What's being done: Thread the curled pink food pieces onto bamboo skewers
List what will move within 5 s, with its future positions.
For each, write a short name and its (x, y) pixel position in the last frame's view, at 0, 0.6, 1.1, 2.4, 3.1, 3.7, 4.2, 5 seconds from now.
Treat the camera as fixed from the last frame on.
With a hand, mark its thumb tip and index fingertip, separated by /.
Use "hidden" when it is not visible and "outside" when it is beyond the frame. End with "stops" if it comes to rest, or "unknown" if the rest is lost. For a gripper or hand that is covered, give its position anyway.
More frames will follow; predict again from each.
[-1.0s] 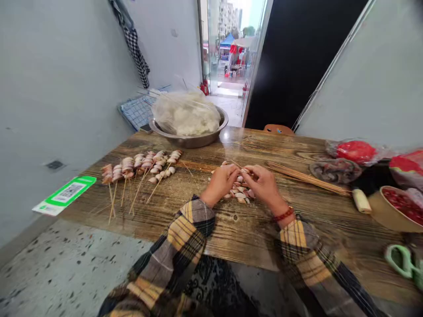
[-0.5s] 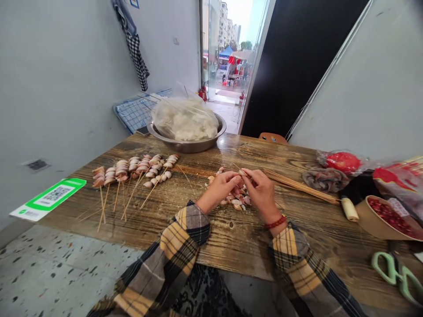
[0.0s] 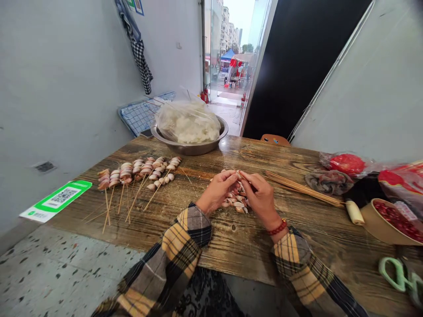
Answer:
curled pink food piece: (237, 174) (235, 173) (230, 169) (232, 171) (232, 171) (233, 172) (240, 175) (238, 176)
left hand: (241, 177)/(242, 178) (234, 171)/(239, 170) (230, 168)/(234, 168) (234, 173)/(237, 171) (232, 170)/(240, 174) (236, 172)/(241, 178) (243, 177)/(246, 183) (241, 175)/(244, 181)
right hand: (243, 182)/(238, 173) (252, 178)/(245, 168) (247, 186)/(238, 175) (244, 186)/(235, 179) (245, 185)/(239, 186) (245, 186)/(239, 185) (243, 183)/(237, 184) (244, 184)/(236, 182)

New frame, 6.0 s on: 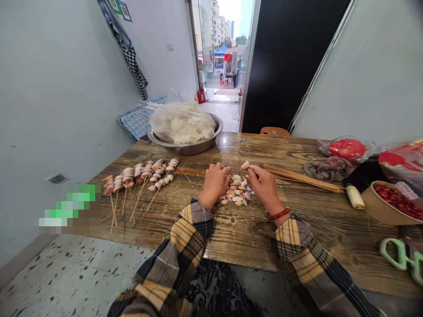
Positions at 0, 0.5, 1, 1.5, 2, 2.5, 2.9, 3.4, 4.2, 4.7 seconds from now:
bamboo skewer: (251, 168) (248, 169) (245, 171) (244, 172) (240, 177) stops
curled pink food piece: (245, 165) (243, 166) (240, 168) (239, 169) (235, 174) stops
left hand: (230, 177)/(231, 170) (234, 178)/(236, 178) (223, 165)/(223, 160) (222, 162)/(225, 165) (218, 161)/(222, 161) (220, 163)/(223, 161) (218, 162)/(221, 162) (218, 162)/(221, 162) (221, 164)/(221, 160) (223, 165)/(224, 162)
right hand: (249, 170)/(242, 169) (247, 172)/(241, 170) (245, 173)/(238, 172) (243, 175)/(237, 174) (240, 179)/(234, 178) (240, 179)/(234, 177) (240, 179)/(234, 179) (240, 179)/(234, 178) (239, 179)/(233, 181) (239, 180)/(234, 183)

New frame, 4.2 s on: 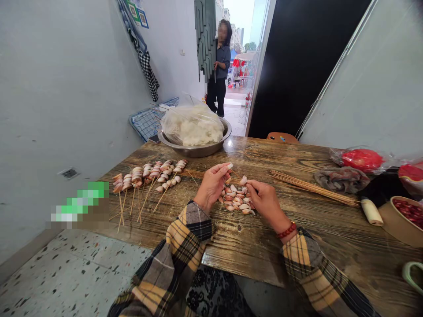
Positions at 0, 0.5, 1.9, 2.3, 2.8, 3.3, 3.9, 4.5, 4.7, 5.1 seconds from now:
bamboo skewer: (249, 184) (249, 184) (244, 180) (246, 181) (248, 181) (261, 174) (254, 176) (254, 177) (256, 178) (254, 180)
curled pink food piece: (244, 180) (244, 181) (240, 175) (243, 177) (245, 179) (257, 171) (250, 173) (249, 175) stops
curled pink food piece: (229, 166) (231, 168) (238, 171) (241, 173) (244, 175) (255, 168) (248, 169) (248, 171) (250, 172) (248, 174)
left hand: (230, 169)/(230, 164) (232, 170)/(233, 166) (236, 168)/(239, 177) (241, 171)/(242, 180) (243, 172)/(246, 178) (231, 167)/(234, 171) (222, 174)/(223, 170) (228, 174)/(232, 174) (222, 175)/(224, 176) (233, 187)/(239, 185)
right hand: (248, 185)/(241, 186) (247, 186)/(241, 188) (245, 183)/(240, 182) (247, 184)/(240, 182) (248, 184)/(240, 182) (260, 175)/(254, 175) (255, 178)/(249, 177) (254, 180)/(248, 180) stops

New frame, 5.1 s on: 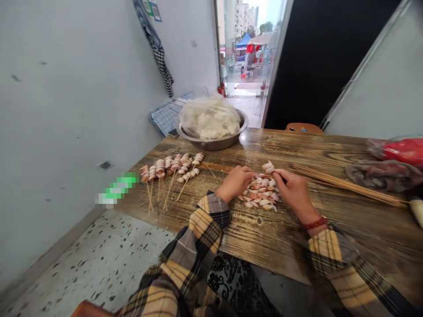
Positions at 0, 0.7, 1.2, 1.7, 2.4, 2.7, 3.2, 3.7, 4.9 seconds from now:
bamboo skewer: (274, 173) (272, 173) (267, 174) (265, 176) stops
curled pink food piece: (270, 169) (268, 171) (263, 171) (261, 173) stops
curled pink food piece: (267, 166) (265, 168) (260, 168) (259, 170) stops
curled pink food piece: hidden (250, 175) (245, 163) (243, 161) (242, 160) (238, 163) (240, 158) stops
left hand: (250, 179)/(256, 178) (249, 176)/(254, 175) (246, 163)/(246, 158) (245, 163)/(245, 155) (243, 161)/(243, 156) (240, 160)/(240, 157) (241, 160)/(244, 157) stops
right hand: (273, 174)/(267, 173) (272, 176)/(267, 175) (268, 177)/(261, 176) (266, 178)/(260, 179) (264, 179)/(256, 179) (264, 179)/(258, 178) stops

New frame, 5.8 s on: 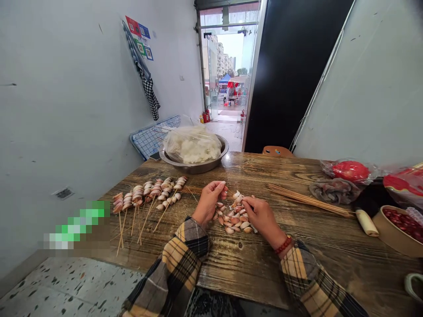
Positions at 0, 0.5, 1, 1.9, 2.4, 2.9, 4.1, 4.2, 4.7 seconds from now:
bamboo skewer: (243, 200) (243, 200) (242, 201) (241, 199) (241, 197) (242, 198) (243, 202) (243, 201) (255, 195)
curled pink food piece: (239, 198) (240, 199) (238, 199) (238, 197) (238, 194) (239, 195) (240, 199) (241, 199) (252, 192)
curled pink food piece: (237, 195) (238, 196) (236, 197) (237, 194) (236, 190) (236, 193) (238, 196) (238, 196) (250, 188)
curled pink food piece: (223, 185) (225, 187) (225, 186) (234, 189) (233, 188) (233, 190) (235, 192) (235, 193) (247, 185)
left hand: (225, 184)/(226, 186) (225, 183)/(229, 190) (225, 183)/(230, 190) (235, 188)/(240, 194) (239, 192)/(239, 196) (242, 197)/(239, 199) (233, 188)/(240, 193) (234, 189)/(241, 195) (226, 185)/(232, 187)
right hand: (242, 202)/(239, 207) (243, 202)/(238, 205) (243, 203)/(237, 205) (242, 200)/(236, 203) (242, 200)/(238, 200) (243, 201)/(240, 208) (242, 202)/(240, 208) (242, 203)/(241, 208) (252, 196)/(249, 197)

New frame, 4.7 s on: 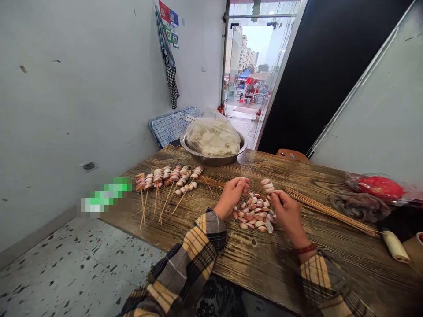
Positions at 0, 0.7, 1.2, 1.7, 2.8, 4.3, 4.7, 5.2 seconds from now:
curled pink food piece: (270, 190) (273, 189) (271, 188) (271, 187) (266, 190) (268, 190) (267, 190) (262, 193)
curled pink food piece: (268, 186) (270, 185) (269, 184) (268, 184) (264, 187) (265, 186) (264, 186) (259, 190)
curled pink food piece: (266, 182) (268, 182) (266, 181) (266, 180) (261, 184) (262, 182) (261, 182) (256, 187)
left hand: (246, 179)/(250, 182) (244, 186)/(246, 189) (257, 204)/(257, 202) (256, 202)/(257, 201) (259, 206)/(257, 206) (245, 190)/(245, 191) (247, 182)/(245, 182) (243, 182)/(242, 178)

